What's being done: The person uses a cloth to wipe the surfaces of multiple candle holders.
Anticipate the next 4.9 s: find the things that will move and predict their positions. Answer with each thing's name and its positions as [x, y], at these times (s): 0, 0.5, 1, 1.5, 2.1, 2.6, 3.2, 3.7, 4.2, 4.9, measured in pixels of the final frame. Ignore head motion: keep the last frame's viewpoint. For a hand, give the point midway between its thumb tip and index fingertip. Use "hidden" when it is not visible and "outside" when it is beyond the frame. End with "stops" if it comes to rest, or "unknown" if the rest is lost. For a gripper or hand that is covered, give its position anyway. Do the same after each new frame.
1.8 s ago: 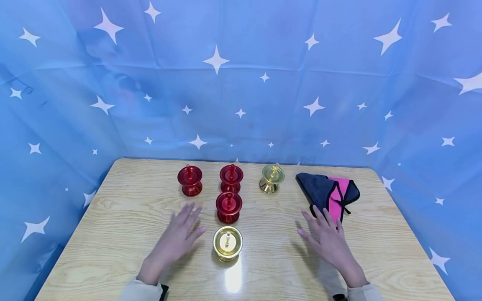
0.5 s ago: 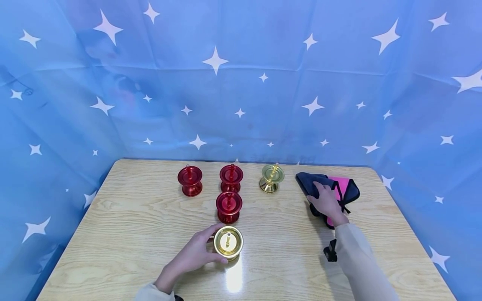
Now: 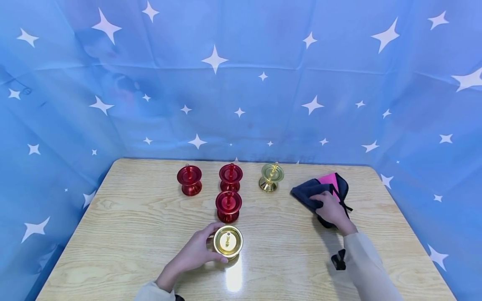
gold candle holder: [228, 242] [228, 243] [231, 243] [234, 243] [245, 237] [268, 224] stops
dark gray and pink cloth: [322, 196] [321, 199] [321, 203] [322, 206] [318, 219] [298, 238] [285, 238] [285, 235] [284, 239] [281, 239]
left hand: [234, 243] [234, 243] [237, 243] [239, 243] [250, 235] [274, 223] [275, 217] [278, 217] [279, 220] [280, 222]
right hand: [320, 205] [317, 197] [318, 207] [315, 212] [319, 203] [299, 213] [288, 216] [290, 217] [284, 217] [282, 223]

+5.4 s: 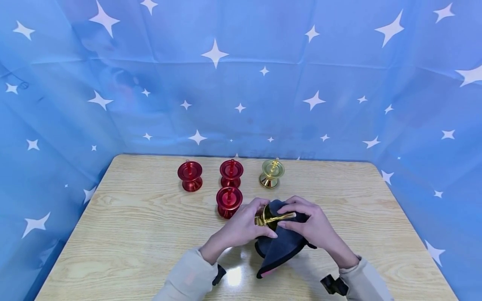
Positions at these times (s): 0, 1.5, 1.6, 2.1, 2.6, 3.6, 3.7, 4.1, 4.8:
gold candle holder: [266, 218] [263, 220] [263, 220] [263, 217] [262, 205] [260, 209] [262, 212] stops
dark gray and pink cloth: [282, 237] [279, 242] [279, 242] [295, 227] [278, 225] [276, 233] [279, 235] [279, 231] [274, 231]
left hand: [281, 219] [277, 217] [277, 216] [272, 211] [269, 202] [271, 208] [273, 211] [272, 208] [268, 205]
right hand: [284, 219] [282, 224] [283, 224] [302, 212] [286, 213] [282, 224] [284, 224] [286, 216] [290, 220]

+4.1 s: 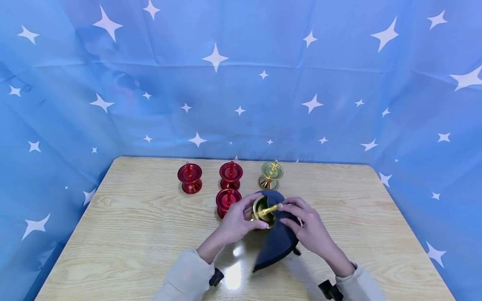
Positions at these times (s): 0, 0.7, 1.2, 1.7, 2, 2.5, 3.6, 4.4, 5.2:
dark gray and pink cloth: [279, 232] [274, 232] [278, 233] [277, 237] [283, 238] [266, 230] [273, 236] [272, 231] [276, 237]
left hand: [272, 209] [268, 206] [270, 211] [269, 216] [269, 218] [265, 204] [270, 211] [260, 192] [269, 217]
right hand: [285, 217] [289, 221] [287, 221] [284, 226] [286, 223] [282, 222] [281, 227] [290, 216] [289, 214]

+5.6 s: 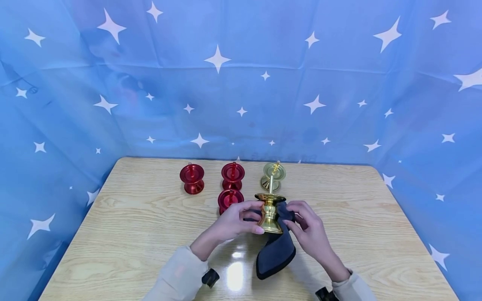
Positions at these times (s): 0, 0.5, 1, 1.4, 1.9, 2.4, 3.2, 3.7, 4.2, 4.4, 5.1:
dark gray and pink cloth: [279, 242] [273, 237] [281, 245] [276, 238] [283, 246] [279, 248] [278, 246] [283, 248] [277, 247] [282, 253] [276, 246]
right hand: [290, 216] [285, 218] [289, 220] [286, 217] [290, 219] [290, 220] [290, 221] [291, 222] [290, 222] [292, 224] [286, 226]

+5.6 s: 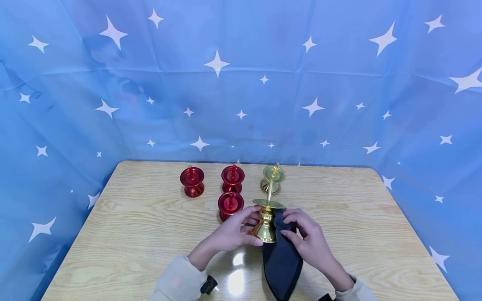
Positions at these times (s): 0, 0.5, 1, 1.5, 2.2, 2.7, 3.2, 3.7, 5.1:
gold candle holder: [267, 219] [269, 220] [265, 219] [268, 223] [263, 229] [235, 245] [230, 249] stops
red candle holder: [230, 206] [230, 206] [230, 206] [230, 206] [230, 206] [230, 206] [230, 206] [231, 206] [261, 201]
dark gray and pink cloth: [282, 254] [280, 254] [276, 252] [282, 256] [281, 255] [301, 227] [306, 224] [304, 225] [282, 223]
left hand: [269, 224] [268, 225] [272, 225] [267, 220] [266, 219] [238, 241] [231, 243] [231, 200] [269, 200]
right hand: [288, 229] [291, 230] [287, 232] [291, 230] [289, 233] [321, 217] [330, 215] [327, 219] [302, 203]

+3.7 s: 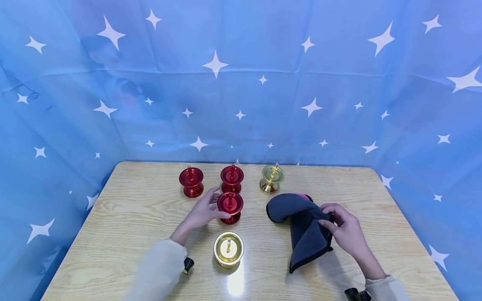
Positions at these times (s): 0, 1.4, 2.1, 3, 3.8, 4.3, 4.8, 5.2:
red candle holder: [230, 207] [259, 201] [254, 210] [254, 209] [253, 208] [251, 212] [252, 211] [250, 201]
dark gray and pink cloth: [304, 225] [281, 223] [272, 232] [270, 233] [273, 229] [271, 237] [276, 230] [280, 211]
left hand: [230, 200] [268, 201] [270, 209] [272, 211] [265, 202] [269, 209] [264, 206] [258, 196]
right hand: [327, 218] [301, 203] [276, 209] [277, 212] [276, 204] [271, 215] [279, 214] [294, 193]

